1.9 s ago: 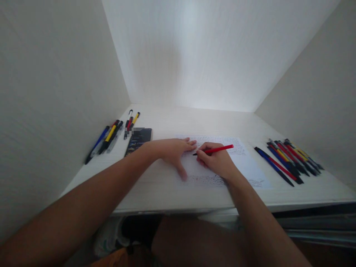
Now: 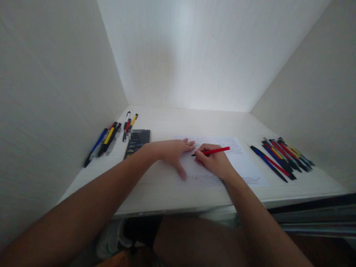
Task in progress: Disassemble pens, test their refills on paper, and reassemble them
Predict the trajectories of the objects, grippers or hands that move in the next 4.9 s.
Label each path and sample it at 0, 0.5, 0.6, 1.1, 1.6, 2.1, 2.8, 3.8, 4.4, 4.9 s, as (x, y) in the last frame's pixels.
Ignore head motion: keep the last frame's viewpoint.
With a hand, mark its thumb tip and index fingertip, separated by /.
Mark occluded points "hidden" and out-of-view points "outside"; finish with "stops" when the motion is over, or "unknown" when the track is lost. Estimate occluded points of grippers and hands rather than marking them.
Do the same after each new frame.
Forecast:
red pen: (211, 152) (211, 152) (211, 152) (211, 152) (226, 139) (206, 140) (206, 140) (204, 142) (205, 141) (244, 147)
small black pen clip: hidden hidden hidden hidden (183, 148) (183, 148) (191, 148) (197, 129) (195, 129) (236, 138)
left hand: (185, 180)/(197, 146) (186, 182)/(196, 145) (186, 182)/(196, 145) (185, 181)/(196, 146) (173, 148)/(174, 144) (181, 133)/(184, 136) (191, 149)/(192, 152) (199, 131)/(196, 128) (199, 130)/(195, 126) (197, 141)/(195, 138)
right hand: (197, 153)/(197, 159) (197, 153)/(197, 159) (198, 153)/(197, 159) (198, 154)/(197, 159) (211, 139)/(208, 145) (210, 145)/(208, 148) (206, 144)/(207, 150) (207, 146)/(207, 152) (206, 146)/(204, 149) (254, 153)/(251, 153)

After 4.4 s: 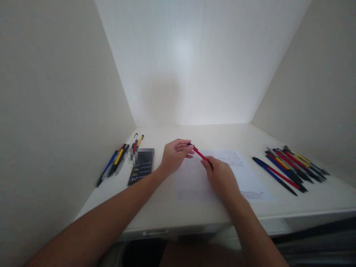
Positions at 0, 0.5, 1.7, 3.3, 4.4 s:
red pen: (202, 156) (244, 159) (277, 169) (271, 167) (271, 167)
small black pen clip: (190, 145) (231, 150) hidden hidden hidden
left hand: (194, 146)/(190, 143) (194, 156)/(193, 154) (198, 178)/(196, 160) (142, 145)/(135, 147) (209, 170)/(212, 164)
right hand: (203, 160)/(202, 164) (252, 164)/(249, 165) (280, 171)/(282, 174) (219, 166)/(217, 167) (216, 162)/(213, 171)

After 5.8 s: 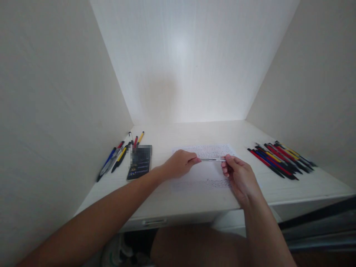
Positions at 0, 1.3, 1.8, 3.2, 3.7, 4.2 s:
clear pen barrel: (205, 159) (197, 154) (188, 149) (167, 141) (166, 139) hidden
black pen refill: (209, 159) (202, 155) (197, 151) (184, 147) (189, 155) (187, 154)
left hand: (201, 159)/(192, 166) (196, 153)/(195, 158) (189, 144)/(186, 154) (174, 139)/(170, 137) (172, 138)/(171, 136) (176, 151)/(180, 153)
right hand: (224, 155)/(224, 161) (214, 155)/(216, 155) (214, 156)/(219, 151) (220, 154)/(222, 150) (224, 160)/(223, 158) (210, 160)/(206, 158)

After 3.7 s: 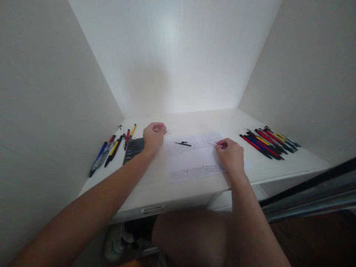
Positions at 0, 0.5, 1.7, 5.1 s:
black pen refill: (183, 144) (182, 143) (202, 140) (196, 149)
left hand: (165, 128)/(164, 126) (171, 141)/(175, 143) (192, 144)/(192, 146) (166, 152)/(162, 152)
right hand: (218, 146)/(217, 145) (204, 148)/(200, 146) (200, 141)/(201, 138) (189, 149)/(189, 150)

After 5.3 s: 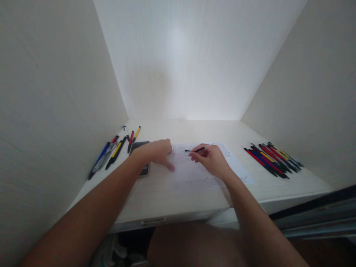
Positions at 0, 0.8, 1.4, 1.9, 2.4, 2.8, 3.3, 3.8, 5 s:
black pen refill: (197, 151) (195, 156) (195, 157) (195, 157) (195, 157) (195, 157) (195, 157) (207, 147) (206, 147)
right hand: (191, 154)/(191, 156) (190, 159)/(189, 160) (190, 160)/(189, 160) (190, 159)/(189, 161) (191, 159)/(190, 161) (191, 159)/(190, 162) (191, 159)/(191, 161) (200, 147)/(200, 148) (200, 148)/(198, 151)

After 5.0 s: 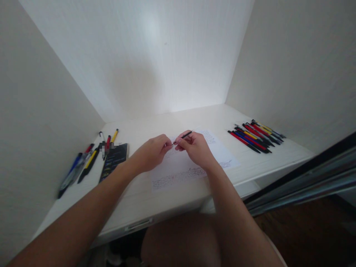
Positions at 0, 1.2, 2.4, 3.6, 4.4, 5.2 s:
clear pen barrel: (169, 145) (169, 144) (167, 141) (179, 147) (179, 146) (178, 149)
black pen refill: (183, 137) (181, 140) (193, 132) (182, 132) (182, 134) (180, 143)
left hand: (170, 145)/(169, 149) (171, 144)/(171, 146) (169, 141)/(172, 143) (178, 149)/(179, 152) (179, 150)/(180, 153) (177, 153)/(180, 153)
right hand: (176, 140)/(176, 143) (174, 144)/(174, 145) (186, 133)/(189, 131) (183, 133)/(183, 133) (181, 135)/(182, 133) (183, 133)/(184, 124)

